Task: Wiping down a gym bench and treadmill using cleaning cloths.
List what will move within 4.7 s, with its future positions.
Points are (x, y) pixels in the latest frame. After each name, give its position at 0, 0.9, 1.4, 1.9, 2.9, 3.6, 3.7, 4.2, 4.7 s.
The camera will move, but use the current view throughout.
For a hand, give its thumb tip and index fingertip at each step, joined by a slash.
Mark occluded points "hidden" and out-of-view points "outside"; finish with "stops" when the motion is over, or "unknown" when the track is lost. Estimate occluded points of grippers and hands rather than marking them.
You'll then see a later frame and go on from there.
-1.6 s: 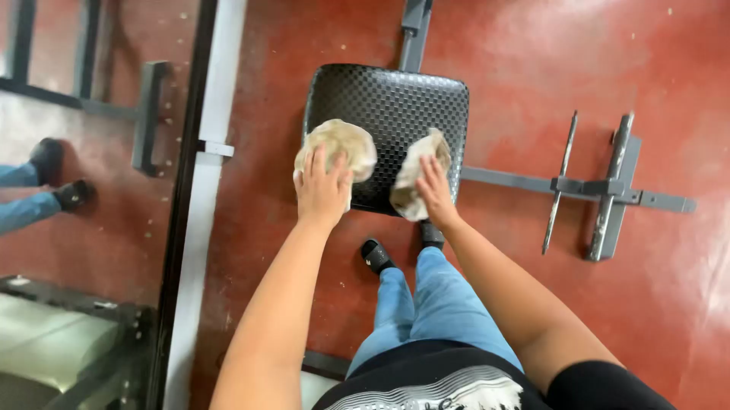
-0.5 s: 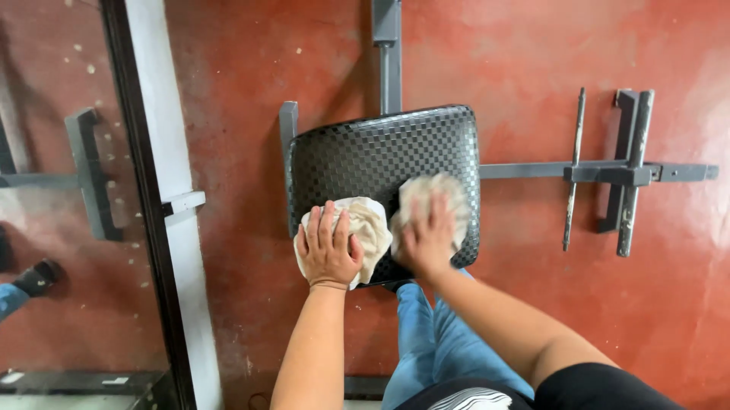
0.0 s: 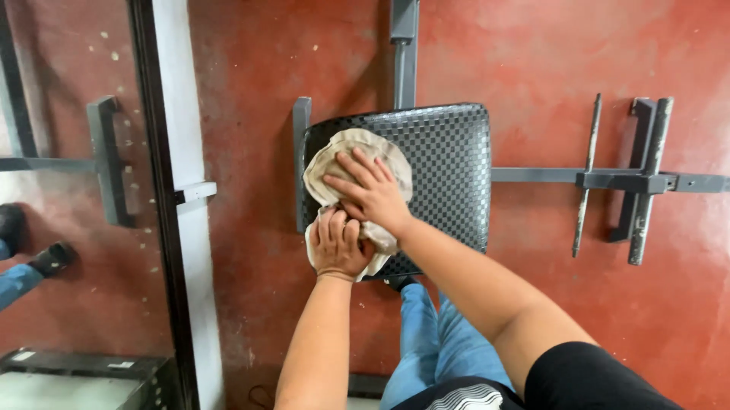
white cloth with black patch: (351, 241) (351, 240) (363, 234) (364, 234) (259, 264) (345, 210) (343, 211) (324, 203) (164, 29)
beige round cloth: (357, 173) (355, 139) (473, 127) (464, 122) (338, 191) (452, 137) (407, 125) (415, 221) (346, 164)
left hand: (367, 230)/(356, 220) (365, 226)/(356, 215) (370, 228)/(362, 215) (367, 227)/(360, 211) (243, 263)/(240, 267) (322, 244)/(349, 197) (323, 243)/(348, 196) (283, 221)/(324, 195) (152, 39)/(168, 33)
right hand: (339, 199)/(323, 178) (322, 156)/(326, 118) (458, 124)/(479, 105) (443, 127)/(458, 102) (311, 211)/(314, 175) (426, 121)/(451, 109) (377, 119)/(389, 102) (388, 209)/(416, 196) (303, 160)/(343, 131)

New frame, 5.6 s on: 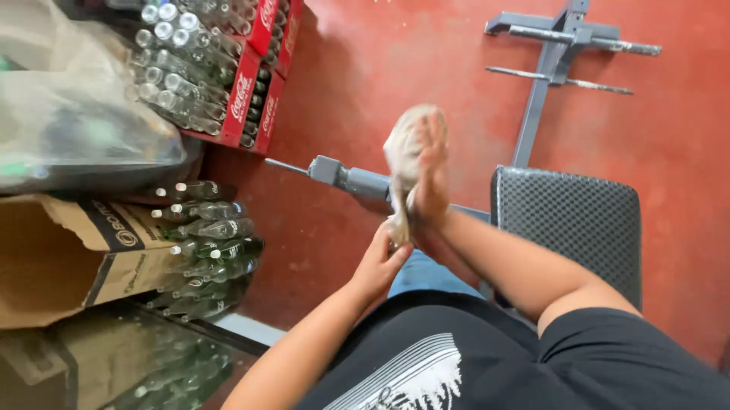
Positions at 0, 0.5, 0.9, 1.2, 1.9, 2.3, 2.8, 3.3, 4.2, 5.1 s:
white cloth with black patch: (396, 216) (396, 189) (371, 153) (360, 163) (406, 179) (339, 165) (354, 162) (382, 200) (381, 190) (399, 173)
beige round cloth: (413, 142) (406, 213) (425, 148) (417, 218) (363, 165) (379, 175) (414, 219) (402, 231) (413, 194) (431, 164)
left hand: (414, 251)/(408, 226) (395, 205)/(403, 185) (356, 163)/(360, 140) (332, 198)/(361, 178) (328, 193)/(340, 176) (324, 197)/(350, 167) (332, 175)/(354, 151) (347, 203)/(380, 188) (356, 201)/(382, 173) (399, 202)/(406, 195)
right hand: (420, 158)/(421, 120) (396, 206)/(400, 189) (428, 144)/(417, 149) (424, 193)/(426, 187) (358, 167)/(370, 155) (365, 172)/(379, 157) (393, 222)/(399, 209) (391, 235)/(416, 235) (397, 197)/(419, 207) (414, 177)/(398, 176)

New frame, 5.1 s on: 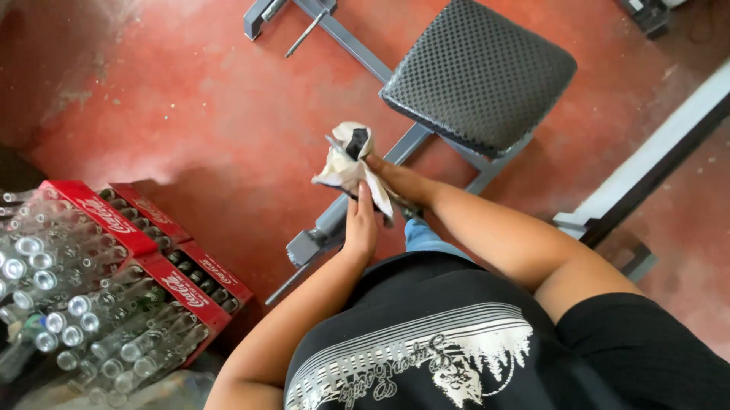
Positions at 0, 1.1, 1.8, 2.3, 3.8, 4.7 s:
white cloth with black patch: (347, 173) (338, 154) (344, 172) (355, 174) (316, 229) (308, 232)
beige round cloth: (356, 140) (338, 115) (351, 137) (402, 187) (338, 196) (331, 213)
left hand: (374, 187)/(370, 178) (343, 145)/(336, 152) (351, 162)/(347, 168) (367, 183)/(356, 175) (316, 243)/(305, 218) (307, 253)/(313, 220)
right hand: (360, 161)/(348, 176) (347, 145)/(334, 154) (337, 134)/(340, 156) (388, 177)/(394, 191) (321, 213)/(325, 196) (319, 233)/(327, 219)

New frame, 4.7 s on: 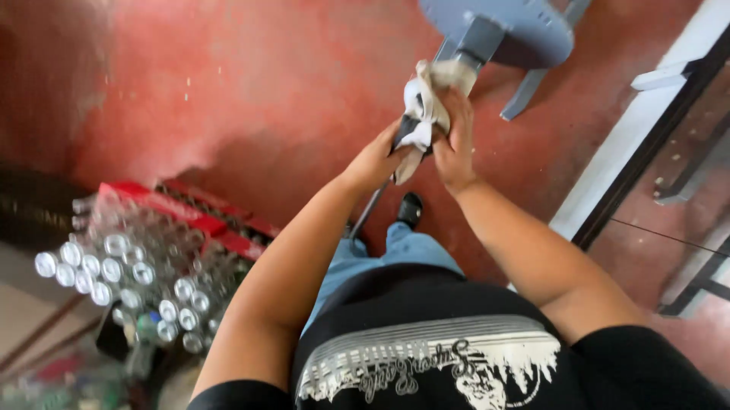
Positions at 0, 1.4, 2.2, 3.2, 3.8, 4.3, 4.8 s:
white cloth with black patch: (413, 131) (389, 147) (402, 121) hidden (378, 169) (386, 162) (467, 56)
beige round cloth: (445, 89) (458, 119) (427, 161) hidden (377, 223) (389, 191) (423, 137)
left hand: (418, 153)/(414, 115) (385, 156)/(389, 151) (390, 131)/(414, 122) (393, 132)/(390, 141) (368, 171)/(378, 175) (377, 151)/(393, 153) (436, 114)/(447, 95)
right hand: (432, 122)/(443, 96) (448, 134)/(459, 121) (395, 143)/(441, 167) (392, 147)/(405, 148) (367, 226)/(381, 229) (378, 191)/(393, 193) (422, 92)/(438, 111)

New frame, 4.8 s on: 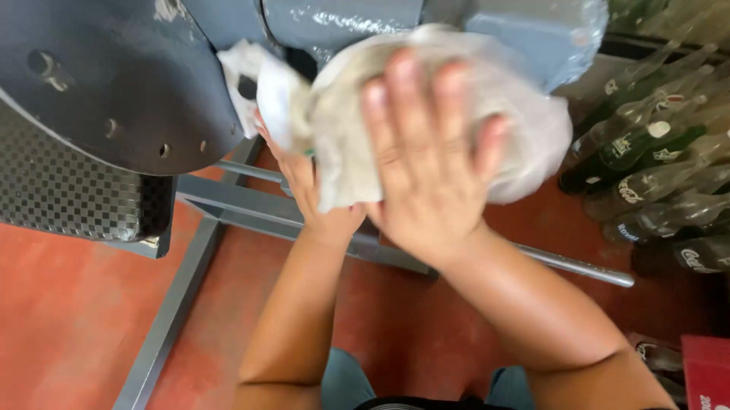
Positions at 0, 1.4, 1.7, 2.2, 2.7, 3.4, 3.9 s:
white cloth with black patch: (269, 97) hidden (323, 224) (312, 220) (257, 206) (245, 176) (217, 156)
beige round cloth: (439, 120) (343, 240) (433, 261) (382, 280) (316, 226) (313, 210) (277, 166)
left hand: (371, 145)/(338, 122) (341, 226)/(321, 212) (351, 239)/(348, 227) (300, 219)/(306, 200) (290, 230)/(282, 206) (258, 188)/(242, 172) (243, 186)/(231, 171)
right hand: (340, 156)/(382, 89) (351, 266)/(330, 234) (412, 285)/(413, 255) (377, 301)/(362, 291) (309, 255)/(290, 218) (317, 229)/(301, 201) (276, 200)/(262, 181)

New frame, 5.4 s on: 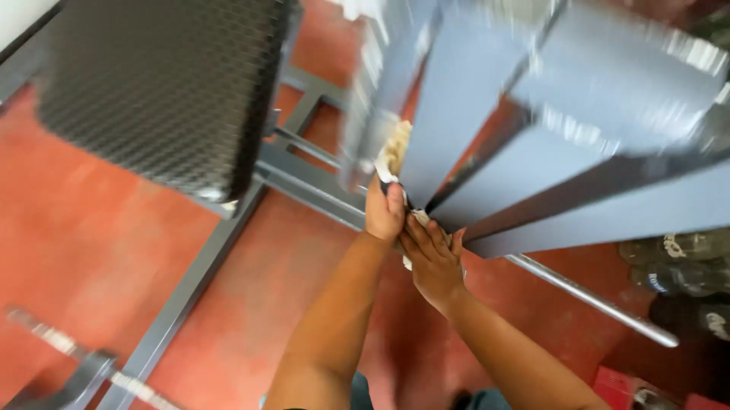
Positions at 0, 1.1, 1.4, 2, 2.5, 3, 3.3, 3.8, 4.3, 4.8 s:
white cloth with black patch: (391, 157) (55, 238) (136, 358) outside outside outside outside outside outside outside
beige round cloth: (420, 233) outside outside outside outside outside outside (99, 320) (102, 345) (42, 357)
left hand: (394, 182)/(400, 180) (93, 272)/(99, 249) (154, 397)/(151, 377) outside outside outside outside outside outside outside
right hand: (415, 251)/(397, 229) outside outside/(17, 283) outside outside (12, 386)/outside outside (96, 332)/(106, 313) (88, 357)/(111, 329) (59, 377)/(42, 362)

